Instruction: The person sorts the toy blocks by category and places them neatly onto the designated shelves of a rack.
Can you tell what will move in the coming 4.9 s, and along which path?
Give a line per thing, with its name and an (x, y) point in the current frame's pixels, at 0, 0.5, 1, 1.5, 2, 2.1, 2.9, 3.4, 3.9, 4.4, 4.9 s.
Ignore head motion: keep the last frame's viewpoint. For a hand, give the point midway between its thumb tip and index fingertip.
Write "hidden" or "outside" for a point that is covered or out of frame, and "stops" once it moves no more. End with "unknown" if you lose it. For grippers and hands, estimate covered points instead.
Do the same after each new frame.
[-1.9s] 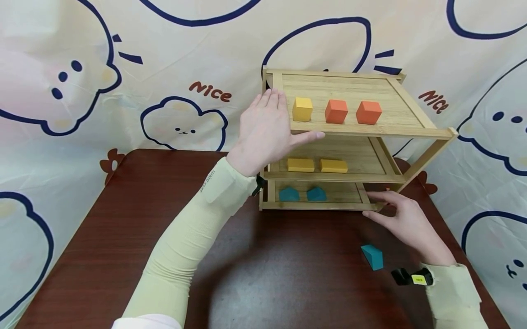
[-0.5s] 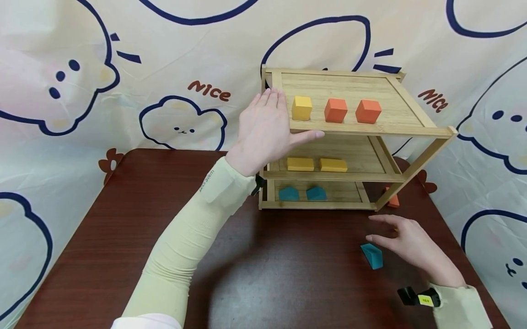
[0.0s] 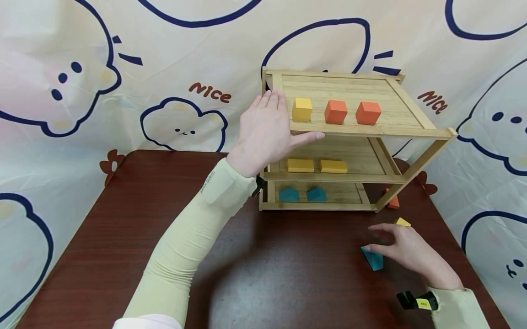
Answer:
teal triangular block: (373, 259) (373, 259) (372, 258) (372, 258) (371, 249) (371, 247) (368, 231) (364, 222) (364, 216) (363, 214) (358, 207)
right hand: (362, 238) (360, 245) (359, 249) (362, 254) (364, 249) (364, 248) (360, 232) (358, 221) (359, 216) (358, 214) (352, 207)

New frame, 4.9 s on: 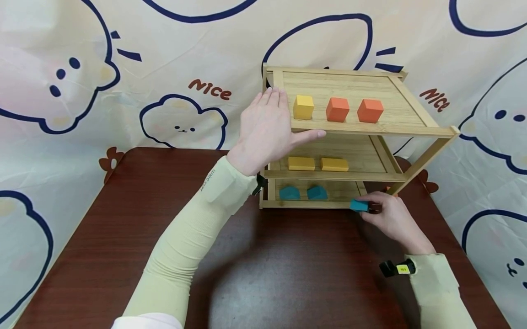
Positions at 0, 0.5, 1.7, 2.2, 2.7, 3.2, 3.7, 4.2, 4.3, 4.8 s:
teal triangular block: (359, 206) (355, 202) (345, 195) stops
right hand: (353, 206) (348, 201) (340, 194) (340, 195) (344, 195) (351, 200) (362, 202) (372, 203) (374, 203) (384, 204)

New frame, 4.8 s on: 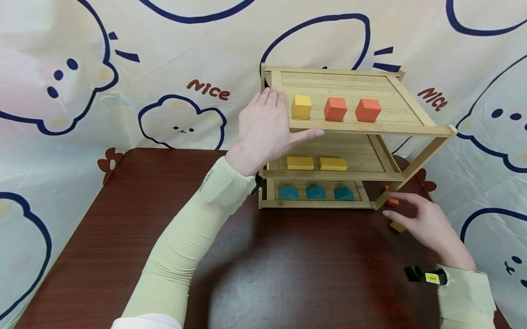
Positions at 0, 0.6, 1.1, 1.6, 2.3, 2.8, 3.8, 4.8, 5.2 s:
yellow cube: (398, 226) (398, 226) (398, 226) (398, 226) (400, 223) (400, 222) (400, 216) (396, 212) (392, 210)
right hand: (382, 203) (395, 202) (399, 208) (396, 217) (393, 223) (395, 222) (394, 216) (389, 211) (387, 210)

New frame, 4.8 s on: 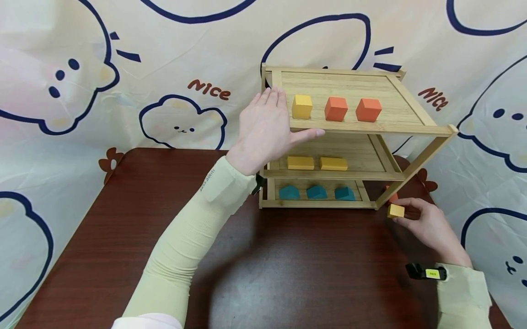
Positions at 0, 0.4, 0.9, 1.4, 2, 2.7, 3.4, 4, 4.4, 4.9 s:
yellow cube: (396, 211) (392, 210) (390, 207) (389, 204) (387, 196) (391, 183) (406, 163) (420, 140) (422, 120) (422, 105)
right hand: (390, 211) (387, 210) (384, 207) (383, 205) (378, 197) (383, 184) (399, 165) (414, 139) (416, 120) (415, 104)

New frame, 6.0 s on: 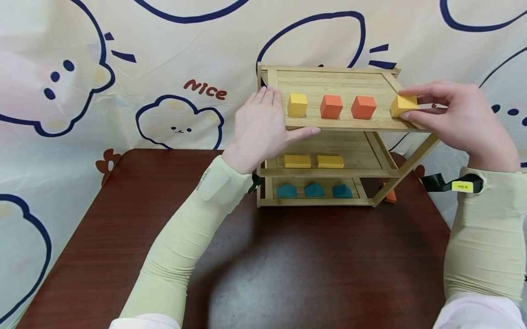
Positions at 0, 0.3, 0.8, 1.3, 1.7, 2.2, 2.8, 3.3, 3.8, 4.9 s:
right hand: (399, 101) (397, 101) (396, 101) (400, 96) (407, 94) (416, 96) (414, 120) (397, 150) (391, 160) (410, 164)

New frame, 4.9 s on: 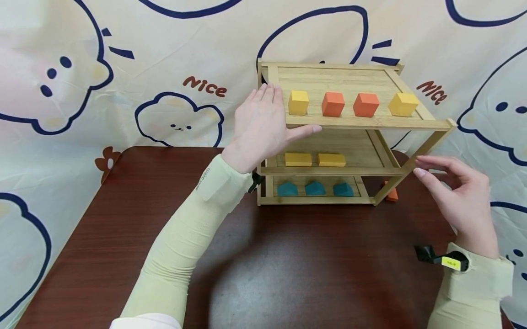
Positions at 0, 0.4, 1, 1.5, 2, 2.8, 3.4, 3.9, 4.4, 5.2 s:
orange block: (392, 194) (392, 194) (392, 194) (392, 194) (392, 194) (392, 194) (391, 196) (390, 195) (395, 191) (404, 187)
right hand: (414, 163) (416, 165) (417, 170) (407, 170) (397, 171) (387, 182) (387, 188) (387, 187) (390, 184) (398, 180)

